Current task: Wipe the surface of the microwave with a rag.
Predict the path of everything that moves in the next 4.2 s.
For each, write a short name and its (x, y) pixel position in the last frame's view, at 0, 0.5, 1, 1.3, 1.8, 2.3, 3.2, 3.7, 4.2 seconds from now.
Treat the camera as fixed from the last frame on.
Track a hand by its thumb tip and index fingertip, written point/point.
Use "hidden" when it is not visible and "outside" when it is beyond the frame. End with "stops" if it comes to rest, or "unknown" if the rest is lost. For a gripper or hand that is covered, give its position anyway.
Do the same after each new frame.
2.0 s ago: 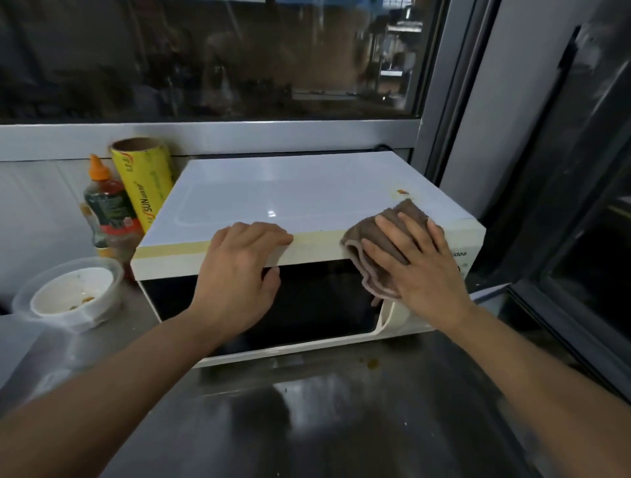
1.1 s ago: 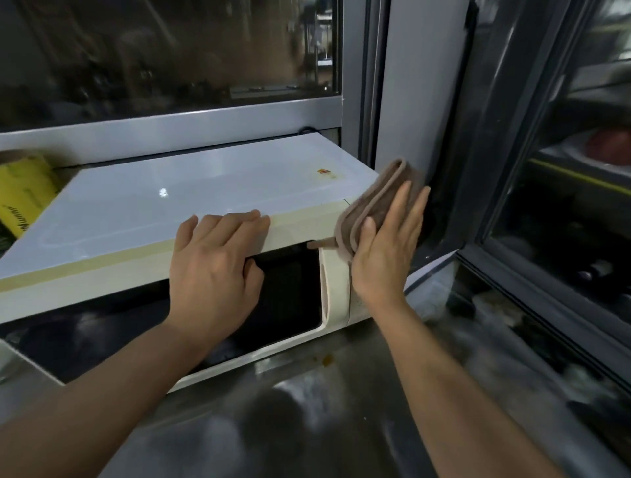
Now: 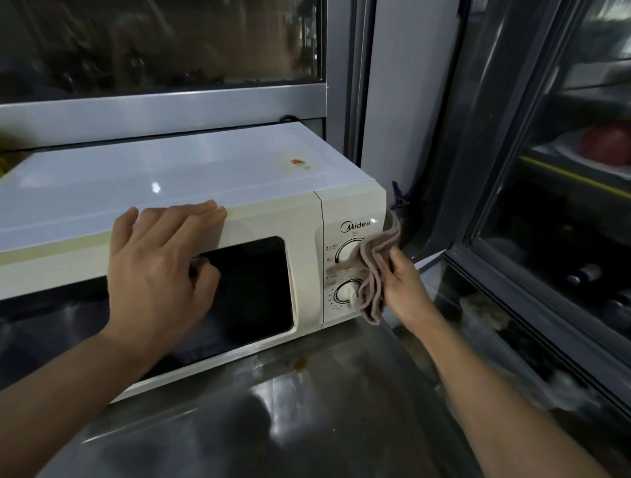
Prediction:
brown-grey cloth rag: (376, 266) (389, 236) (372, 289) (351, 276) (350, 280) (331, 225) (293, 277) (299, 297) (297, 311)
right hand: (369, 254)/(358, 242) (380, 253)/(398, 212) (364, 321)/(363, 285) (344, 309)/(343, 267) (349, 312)/(352, 276) (334, 250)/(339, 208) (276, 272)/(308, 240) (278, 288)/(322, 257) (279, 302)/(319, 289)

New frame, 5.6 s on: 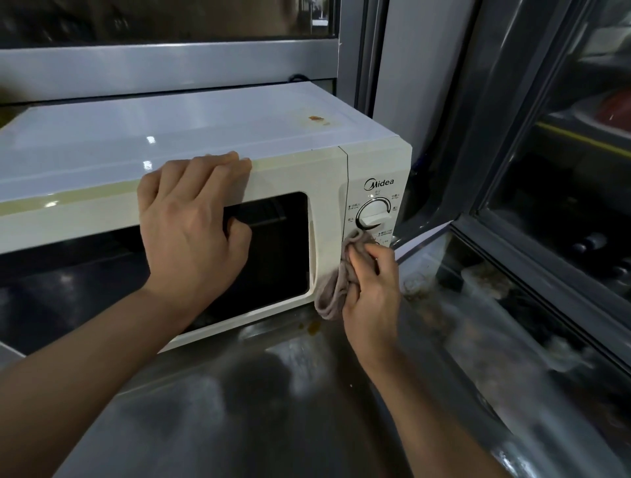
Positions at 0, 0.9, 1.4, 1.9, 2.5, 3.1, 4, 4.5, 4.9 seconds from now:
brown-grey cloth rag: (345, 273) (335, 291) (354, 295) (378, 276) (314, 311) (275, 323) (287, 320) (263, 324) (171, 353)
left hand: (228, 219)/(237, 164) (230, 218)/(238, 164) (228, 219)/(236, 164) (235, 213)/(236, 163) (227, 221)/(236, 164) (157, 221)/(182, 145) (56, 267)/(78, 192) (40, 271)/(71, 185) outside
right hand: (353, 269)/(351, 244) (350, 284)/(356, 252) (375, 293)/(383, 269) (388, 276)/(387, 259) (336, 303)/(342, 287) (297, 312)/(307, 301) (297, 308)/(306, 292) (278, 318)/(288, 300) (186, 352)/(197, 331)

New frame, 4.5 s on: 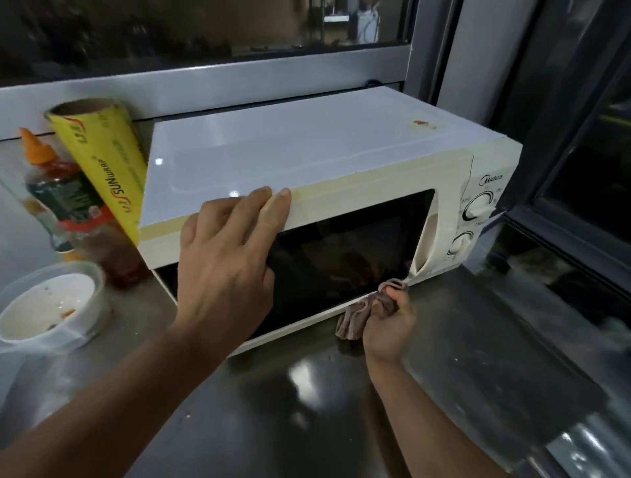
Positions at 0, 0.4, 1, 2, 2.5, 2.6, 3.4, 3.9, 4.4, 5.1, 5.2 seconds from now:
brown-grey cloth rag: (366, 309) (295, 335) (192, 376) (165, 278) (204, 343) (206, 362) (213, 280) (393, 234) (262, 277) (372, 262) (389, 258)
left hand: (248, 262)/(273, 190) (142, 288)/(160, 219) (111, 293)/(161, 218) (96, 265)/(155, 212) (91, 281)/(149, 216) (93, 283)/(150, 217) (143, 260)/(176, 213) (168, 237)/(177, 224) (158, 255)/(181, 213) (166, 250)/(179, 214) (167, 250)/(182, 215)
right hand: (381, 303)/(386, 287) (309, 334)/(316, 316) (204, 366)/(217, 348) (149, 278)/(172, 275) (201, 347)/(214, 338) (204, 359)/(215, 351) (229, 283)/(230, 261) (405, 233)/(415, 210) (257, 295)/(271, 257) (388, 264)/(391, 240) (401, 260)/(408, 237)

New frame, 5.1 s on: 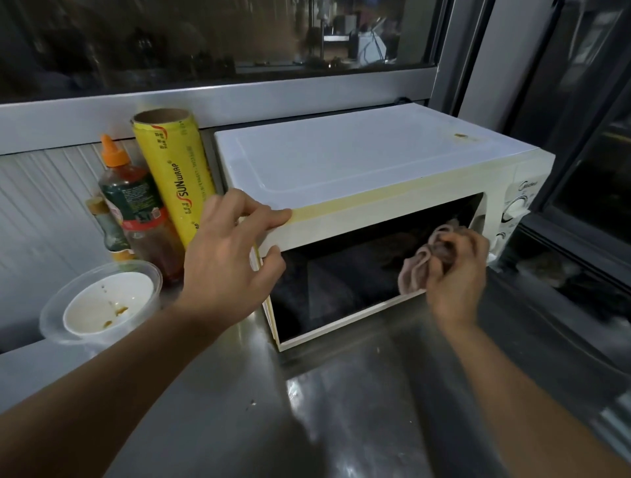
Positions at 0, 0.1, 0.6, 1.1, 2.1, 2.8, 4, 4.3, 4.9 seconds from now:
brown-grey cloth rag: (426, 258) (441, 254) (306, 309) (414, 272) (359, 307) (413, 285) (470, 295) (495, 194) (483, 229)
left hand: (274, 241)/(280, 210) (275, 241)/(282, 211) (271, 243)/(281, 209) (269, 239)/(281, 209) (268, 240)/(280, 208) (268, 242)/(281, 207) (350, 219)/(355, 174) (392, 218)/(401, 180) (385, 214)/(392, 185)
right hand: (443, 259)/(444, 238) (454, 256)/(458, 235) (305, 316)/(309, 290) (424, 278)/(429, 254) (371, 312)/(369, 291) (411, 291)/(426, 273) (484, 297)/(491, 275) (503, 197)/(515, 173) (477, 237)/(492, 215)

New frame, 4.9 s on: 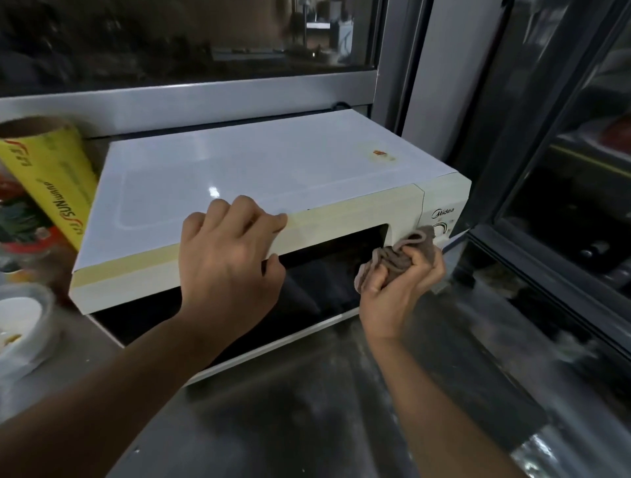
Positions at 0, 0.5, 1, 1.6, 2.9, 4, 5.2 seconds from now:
brown-grey cloth rag: (392, 259) (378, 299) (326, 324) (306, 369) hidden outside outside
left hand: (260, 253)/(271, 219) (263, 254)/(270, 221) (267, 263)/(273, 217) (178, 307)/(192, 226) unknown
right hand: (386, 268)/(402, 245) (372, 306)/(396, 292) (327, 321)/(332, 313) (314, 362)/(311, 339) unknown

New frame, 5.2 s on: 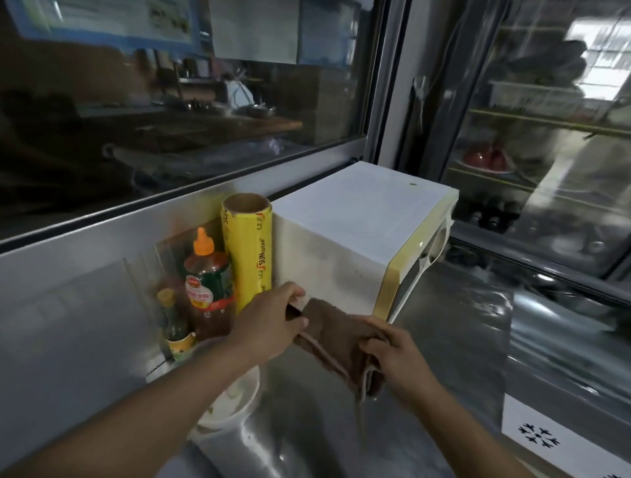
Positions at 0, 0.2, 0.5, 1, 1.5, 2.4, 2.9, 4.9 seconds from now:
brown-grey cloth rag: (340, 341) (382, 277) (366, 263) (362, 267) (324, 251) (302, 245) (304, 259) hidden
left hand: (307, 316)/(308, 289) (303, 287)/(305, 254) (291, 269)/(307, 237) (285, 243)/(300, 222) (270, 259)/(299, 224) (261, 253)/(309, 209) (264, 250)/(308, 209) unknown
right hand: (364, 344)/(340, 320) (402, 308)/(390, 266) (375, 305)/(364, 278) (365, 295)/(348, 271) (329, 283)/(315, 256) (303, 275)/(294, 254) (297, 283)/(289, 262) unknown

